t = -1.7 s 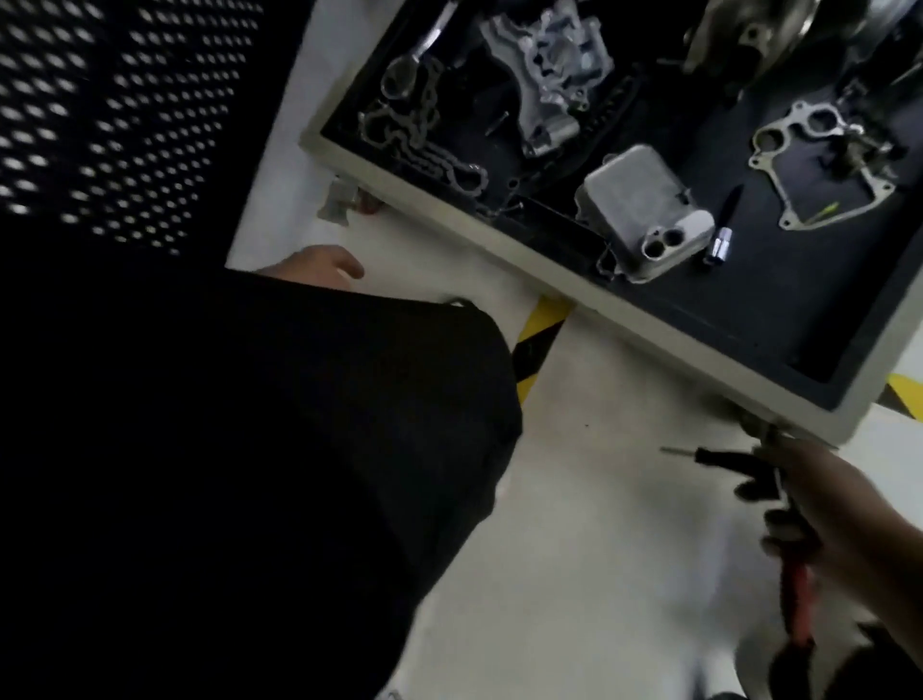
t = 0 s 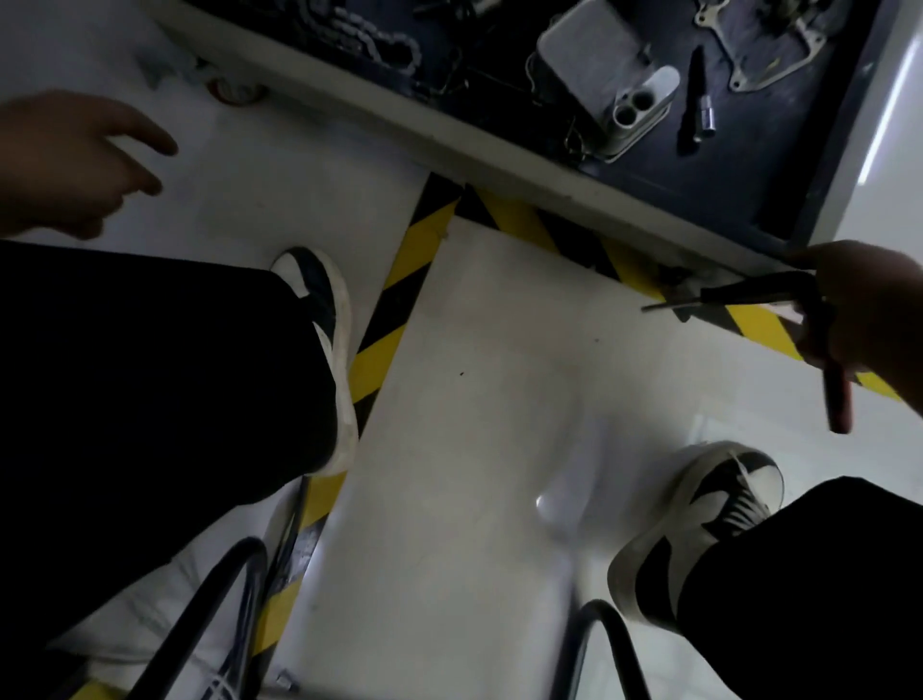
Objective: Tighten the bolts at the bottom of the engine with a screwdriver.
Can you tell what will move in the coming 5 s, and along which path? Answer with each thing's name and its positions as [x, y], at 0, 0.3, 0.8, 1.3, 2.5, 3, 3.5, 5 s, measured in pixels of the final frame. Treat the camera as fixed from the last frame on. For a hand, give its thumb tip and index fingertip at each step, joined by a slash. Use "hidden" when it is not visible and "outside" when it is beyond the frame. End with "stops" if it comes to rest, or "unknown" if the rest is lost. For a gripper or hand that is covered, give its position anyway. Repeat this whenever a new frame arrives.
black-handled screwdriver with red ratchet attached: [793, 299] [730, 284] [633, 314] [641, 328] [648, 404] [645, 432] [730, 413] hidden
wheeled engine stand with parts tray: [606, 58] [606, 58] outside outside [596, 23] [586, 38] outside outside
left hand: [150, 198]/[176, 186] [129, 175]/[186, 164] [317, 121]/[362, 62] [324, 105]/[362, 57] [304, 228]/[355, 190] unknown
right hand: [789, 260]/[793, 277] [744, 246]/[760, 250] [625, 269]/[666, 158] [648, 278]/[671, 176] [654, 356]/[669, 282] [638, 377]/[665, 305] [718, 370]/[726, 412] unknown

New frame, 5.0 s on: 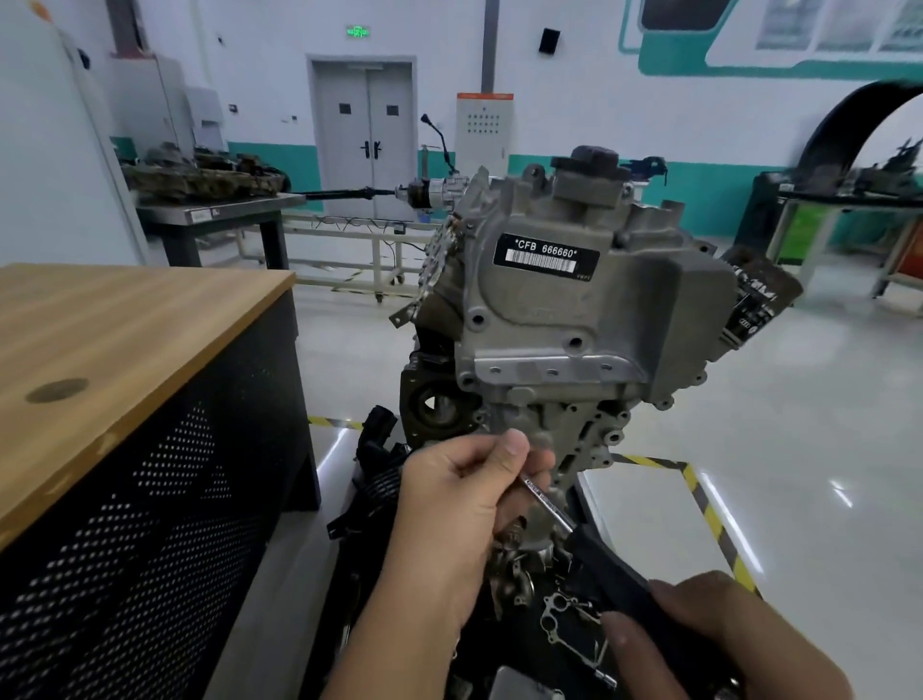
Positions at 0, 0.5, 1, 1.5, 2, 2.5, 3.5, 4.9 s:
black-handled screwdriver with red ratchet attached: hidden hidden hidden [698, 453] [782, 216] [715, 136] [719, 133] [738, 98]

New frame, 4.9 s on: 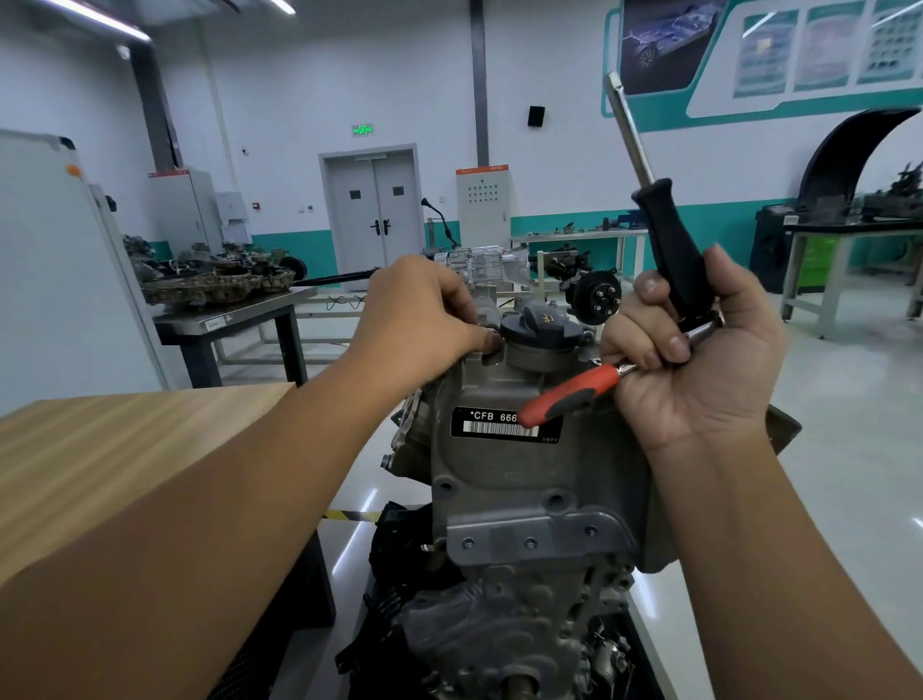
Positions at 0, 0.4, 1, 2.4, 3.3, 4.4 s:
black-handled screwdriver with red ratchet attached: [682, 274] [673, 286] [639, 292] [605, 298] [633, 287] [588, 490]
left hand: [500, 341]/[484, 327] [486, 327]/[486, 311] [489, 316]/[485, 345] [500, 355]/[488, 325] [499, 360]/[497, 324] [461, 317]/[474, 330]
right hand: [698, 253]/[669, 275] [691, 262]/[660, 281] [654, 262]/[635, 287] [612, 271]/[603, 293] [643, 262]/[630, 284] [554, 483]/[583, 467]

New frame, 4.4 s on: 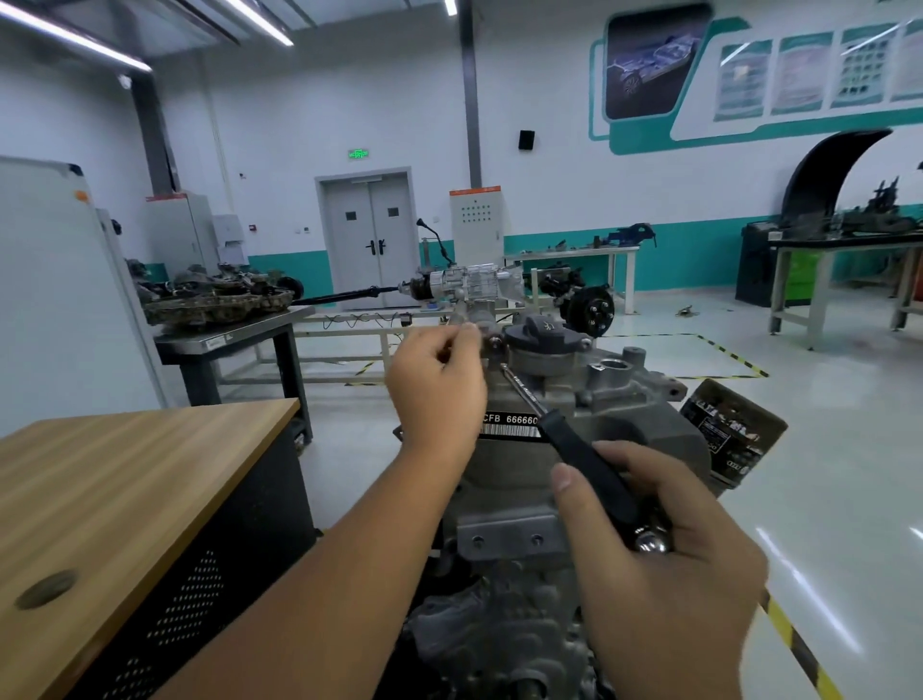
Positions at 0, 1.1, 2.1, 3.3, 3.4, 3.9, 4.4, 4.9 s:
black-handled screwdriver with red ratchet attached: [594, 473] [487, 353] [508, 403] [597, 420] [577, 414] [584, 422] stops
left hand: [469, 327]/[481, 338] [482, 351]/[495, 331] [485, 358]/[481, 321] [482, 343]/[484, 345] [483, 347]/[485, 347] [482, 333]/[477, 344] [485, 347]/[493, 349] [483, 344]/[494, 346]
right hand: [563, 469]/[589, 453] [495, 403]/[484, 364] [491, 424]/[489, 387] [602, 438]/[612, 406] [579, 437]/[585, 402] [586, 447]/[584, 418] [582, 449]/[576, 431] [581, 450]/[574, 436]

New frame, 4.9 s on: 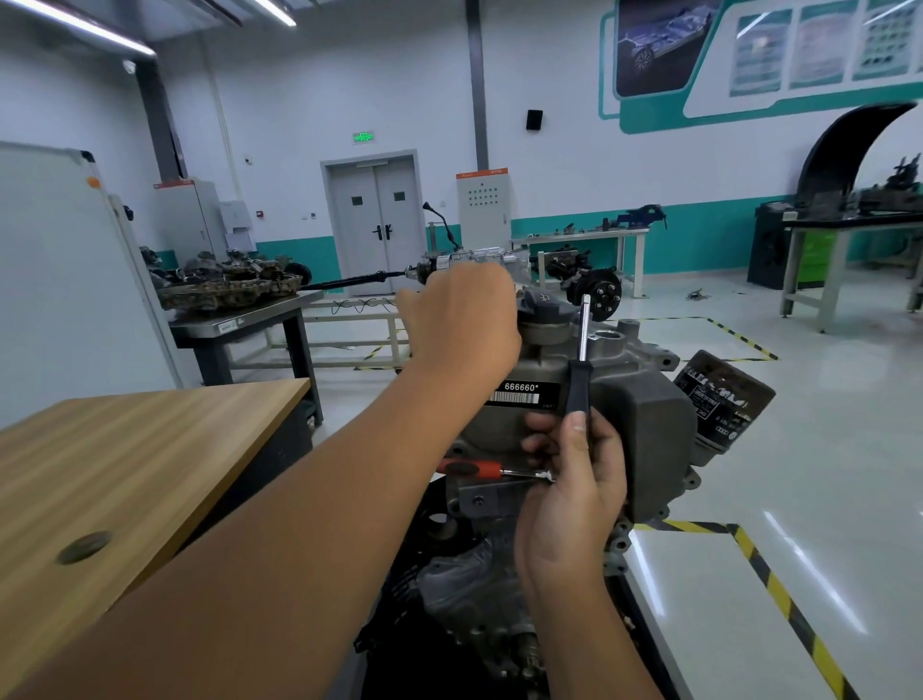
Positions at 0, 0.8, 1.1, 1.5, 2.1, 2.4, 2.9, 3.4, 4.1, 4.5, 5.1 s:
black-handled screwdriver with red ratchet attached: [577, 395] [579, 380] [582, 375] [613, 393] [710, 434] [833, 416] [717, 531] [702, 566] [717, 592] [733, 618] [672, 653]
left hand: [483, 317]/[492, 317] [484, 323]/[484, 324] [491, 327]/[494, 321] [507, 321]/[487, 306] [492, 329]/[487, 344] [523, 376]/[462, 343] [524, 367]/[459, 344] [526, 366]/[468, 353] [515, 396]/[451, 366] [510, 399]/[450, 372] [408, 560]/[333, 515]
right hand: [574, 414]/[568, 402] [575, 390]/[567, 389] [571, 383]/[561, 382] [605, 400]/[600, 392] [701, 445]/[722, 427] [833, 417]/[861, 395] [783, 397]/[716, 429] [714, 423]/[687, 448] [704, 465]/[703, 502] [698, 503]/[713, 526] [635, 631]/[645, 614]

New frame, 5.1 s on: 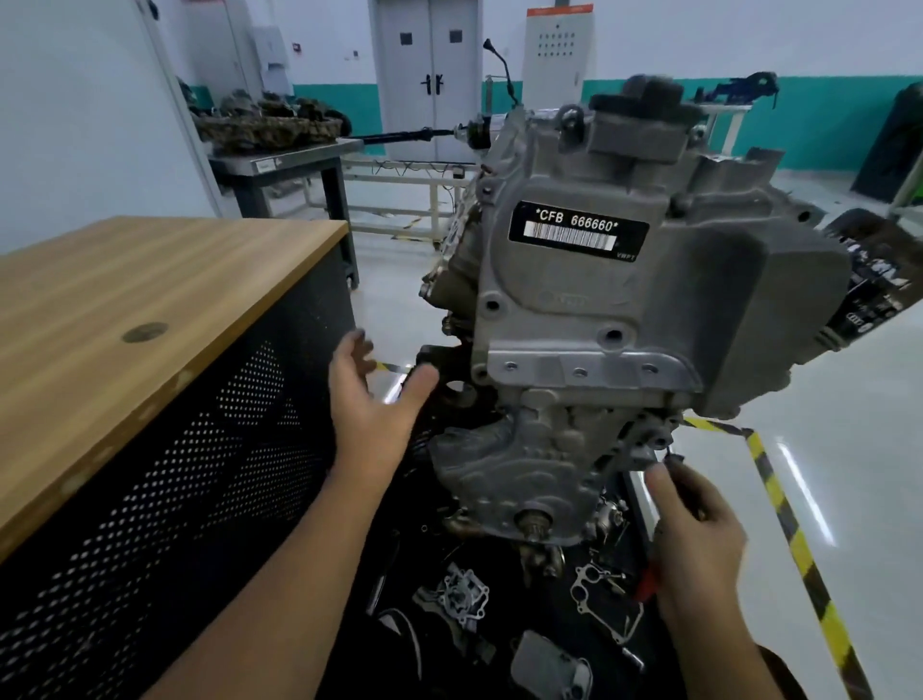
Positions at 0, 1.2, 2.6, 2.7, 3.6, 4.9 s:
black-handled screwdriver with red ratchet attached: [681, 491] [625, 521] [591, 597] [541, 554] [48, 471] [228, 498]
left hand: [440, 373]/[370, 329] [486, 483]/[459, 405] [409, 481]/[405, 438] [349, 430]/[344, 424] outside outside
right hand: [649, 467]/[659, 460] [591, 503]/[640, 502] [581, 550]/[609, 543] [499, 540]/[531, 522] [32, 486]/[47, 451] [209, 493]/[219, 471]

